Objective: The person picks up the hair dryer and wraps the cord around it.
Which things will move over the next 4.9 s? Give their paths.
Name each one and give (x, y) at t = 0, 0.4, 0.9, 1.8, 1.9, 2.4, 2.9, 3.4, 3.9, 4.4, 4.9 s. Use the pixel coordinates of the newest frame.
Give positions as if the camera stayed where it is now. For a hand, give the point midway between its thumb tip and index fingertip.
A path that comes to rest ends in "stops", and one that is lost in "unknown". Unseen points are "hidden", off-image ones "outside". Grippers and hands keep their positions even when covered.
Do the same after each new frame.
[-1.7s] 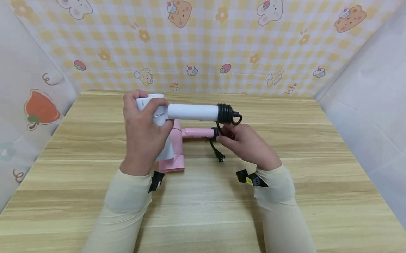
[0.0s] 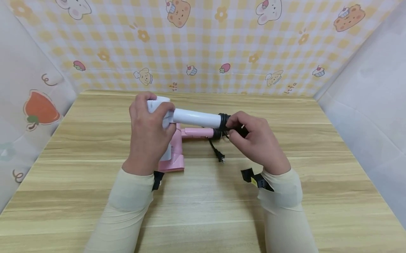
white hair dryer with black cord: (180, 117) (180, 117) (182, 122) (182, 121) (183, 121) (183, 118) (191, 121) (188, 122) (188, 124) (184, 122) (195, 126)
left hand: (170, 116) (169, 116) (172, 120) (170, 119) (171, 119) (172, 118) (180, 120) (177, 121) (180, 124) (173, 116) (187, 122)
right hand: (228, 131) (227, 128) (227, 127) (222, 117) (222, 118) (214, 127) (218, 137) (216, 130) (214, 133) (208, 141) (220, 141)

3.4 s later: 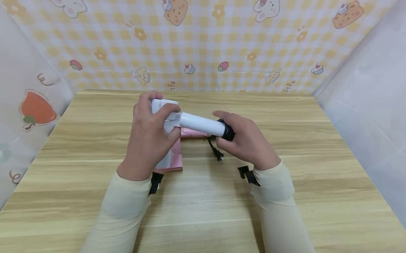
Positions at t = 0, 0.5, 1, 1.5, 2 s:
white hair dryer with black cord: (186, 121) (185, 123) (181, 122) (193, 125) (208, 133)
left hand: (174, 120) (178, 123) (170, 115) (185, 121) (201, 132)
right hand: (214, 128) (212, 132) (206, 140) (218, 140) (236, 132)

